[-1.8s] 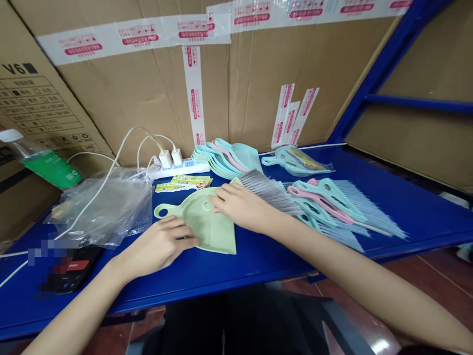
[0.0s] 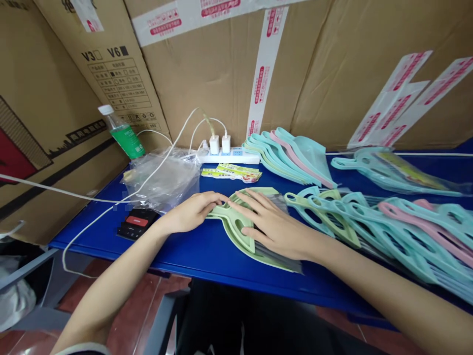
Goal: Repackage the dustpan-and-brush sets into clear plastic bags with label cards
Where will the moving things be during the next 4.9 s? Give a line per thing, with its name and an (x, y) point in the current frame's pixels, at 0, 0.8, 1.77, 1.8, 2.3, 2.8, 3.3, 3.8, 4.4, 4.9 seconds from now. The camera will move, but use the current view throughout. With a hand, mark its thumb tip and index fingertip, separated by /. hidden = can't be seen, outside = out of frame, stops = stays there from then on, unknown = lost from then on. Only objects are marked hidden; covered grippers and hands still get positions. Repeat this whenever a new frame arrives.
green brush with gray bristles: (253, 224) (250, 226) (250, 226) (250, 226) (252, 226) (255, 230) stops
left hand: (216, 203)/(230, 204) (181, 208)/(189, 206) (181, 199)/(189, 200) (182, 199)/(191, 200) (209, 198)/(208, 207) (219, 206)/(214, 219) (224, 209)/(222, 218) stops
right hand: (237, 230)/(225, 205) (234, 230)/(223, 206) (233, 230)/(222, 206) (233, 230)/(222, 206) (231, 234)/(221, 205) (239, 246)/(222, 215) (240, 248)/(223, 219) (241, 248)/(223, 221) (241, 247)/(223, 221) (240, 252)/(222, 222)

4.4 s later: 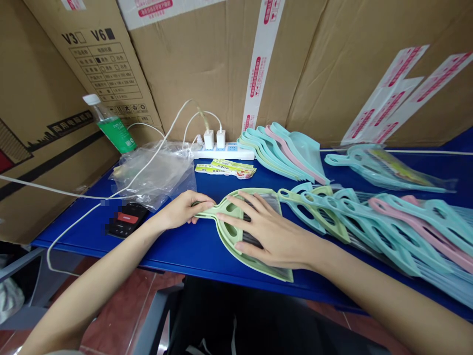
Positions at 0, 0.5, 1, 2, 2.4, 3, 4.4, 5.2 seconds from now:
light green dustpan: (248, 235) (246, 235) (237, 238) (244, 239) (244, 239) (243, 238) (239, 227) (239, 227)
green brush with gray bristles: (248, 229) (247, 230) (238, 233) (245, 233) (245, 233) (243, 234) (239, 223) (238, 223)
yellow-green label card: hidden hidden hidden hidden hidden (230, 170) (252, 205) (254, 222)
left hand: (216, 207)/(218, 212) (214, 208)/(215, 211) (207, 206)/(205, 215) (212, 214)/(215, 217) (212, 215)/(215, 218) (210, 214)/(213, 217) (209, 206)/(212, 210) (208, 206)/(212, 211)
right hand: (233, 244)/(215, 217) (231, 249)/(214, 219) (279, 191)/(267, 192) (272, 189)/(255, 186) (258, 196)/(257, 202) (260, 175)/(252, 180) (256, 226)/(249, 233) (246, 234)/(239, 202)

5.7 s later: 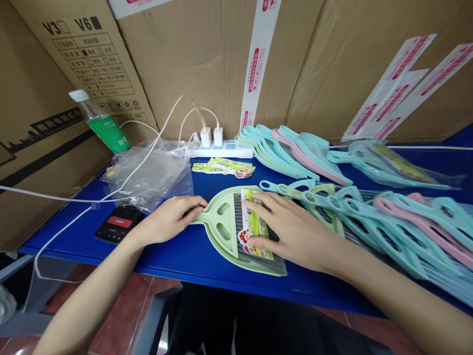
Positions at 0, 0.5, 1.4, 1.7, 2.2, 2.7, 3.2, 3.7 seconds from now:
light green dustpan: (238, 230) (238, 230) (239, 230) (239, 230) (238, 230) (239, 214) (247, 210) (254, 197)
green brush with gray bristles: (236, 226) (238, 226) (238, 226) (238, 226) (238, 226) (237, 210) (244, 206) (251, 193)
yellow-green label card: (253, 226) (256, 229) (256, 228) (256, 228) (256, 227) (258, 211) (264, 205) (271, 195)
left hand: (204, 208)/(210, 214) (204, 207)/(211, 213) (205, 206)/(212, 211) (205, 206)/(212, 211) (206, 204)/(211, 211) (200, 195)/(205, 200) (188, 185)/(195, 184) (165, 188)/(170, 181)
right hand: (245, 237)/(239, 203) (246, 253)/(240, 204) (247, 261)/(240, 202) (247, 258)/(242, 202) (256, 217)/(248, 185) (265, 189)/(258, 158) (262, 196)/(250, 171) (267, 187)/(260, 165)

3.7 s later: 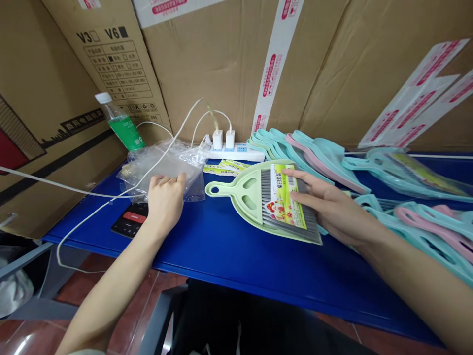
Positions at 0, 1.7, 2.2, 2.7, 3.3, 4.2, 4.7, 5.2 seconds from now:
light green dustpan: (268, 199) hidden (302, 211) (289, 214) (274, 217) (268, 217) (260, 216) (256, 216)
green brush with gray bristles: (265, 195) hidden (297, 206) (285, 210) (270, 213) (265, 213) (257, 212) (254, 213)
yellow-green label card: (286, 197) hidden (323, 208) (308, 211) (292, 215) (284, 213) (274, 212) (270, 215)
clear plastic bag: (169, 175) (219, 204) (218, 204) (218, 204) (222, 203) (225, 212) (224, 213) (221, 214)
left hand: (179, 187)/(183, 179) (225, 222)/(244, 225) (225, 222)/(240, 224) (222, 216)/(230, 224) (233, 220)/(242, 226) (233, 219)/(241, 202) (240, 222)/(249, 202) (234, 215)/(233, 195)

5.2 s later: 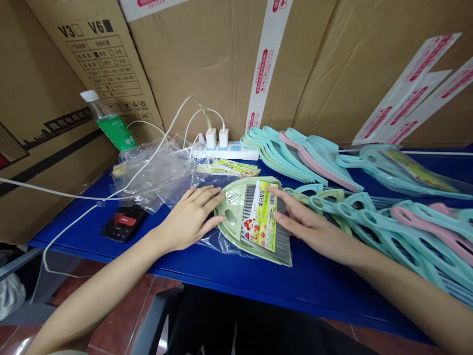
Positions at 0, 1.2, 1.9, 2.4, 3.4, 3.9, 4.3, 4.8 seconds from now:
light green dustpan: (248, 218) (253, 215) (246, 215) (243, 217) (218, 215) (218, 215) (215, 219) (222, 231)
green brush with gray bristles: (245, 214) (252, 211) (246, 211) (242, 214) (218, 212) (218, 212) (215, 216) (222, 227)
yellow-green label card: (262, 216) (268, 215) (260, 216) (257, 218) (231, 215) (231, 216) (227, 222) (232, 232)
clear plastic bag: (211, 217) (217, 216) (219, 218) (219, 218) (229, 222) (229, 222) (224, 226) (231, 242)
left hand: (224, 217)/(225, 196) (197, 194)/(203, 181) (184, 198)/(193, 187) (185, 199)/(191, 192) (165, 198)/(169, 203) (167, 196)/(170, 202) (166, 191)/(170, 195) (213, 217)/(207, 204)
right hand: (270, 209)/(258, 183) (274, 201)/(279, 174) (272, 206)/(263, 180) (269, 207)/(261, 182) (276, 215)/(263, 192) (271, 217)/(251, 214) (266, 227)/(251, 212) (277, 225)/(260, 220)

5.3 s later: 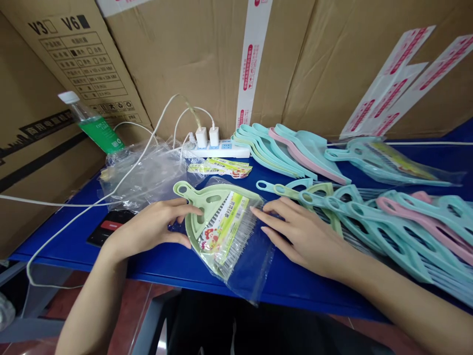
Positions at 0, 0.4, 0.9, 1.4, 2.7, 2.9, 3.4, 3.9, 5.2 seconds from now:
light green dustpan: (217, 226) (221, 217) (225, 212) (228, 209) (238, 207) stops
green brush with gray bristles: (217, 222) (220, 213) (224, 208) (227, 205) (238, 203) stops
yellow-green label card: (225, 228) (227, 219) (229, 217) (230, 216) (238, 216) (239, 216) stops
clear plastic bag: (225, 237) (227, 231) (230, 226) (233, 223) (238, 223) stops
left hand: (197, 242)/(204, 218) (193, 223)/(207, 216) (187, 209)/(208, 208) (193, 205)/(203, 195) (200, 211)/(209, 201) (203, 211)/(209, 204) (214, 236)/(223, 236) (221, 243)/(234, 229) (215, 229)/(220, 231)
right hand: (264, 225)/(245, 213) (256, 228)/(243, 208) (267, 214)/(257, 209) (276, 209)/(263, 215) (277, 217)/(267, 224) (279, 215)/(268, 221) (272, 228)/(277, 240) (272, 226)/(277, 240) (272, 231)/(275, 243)

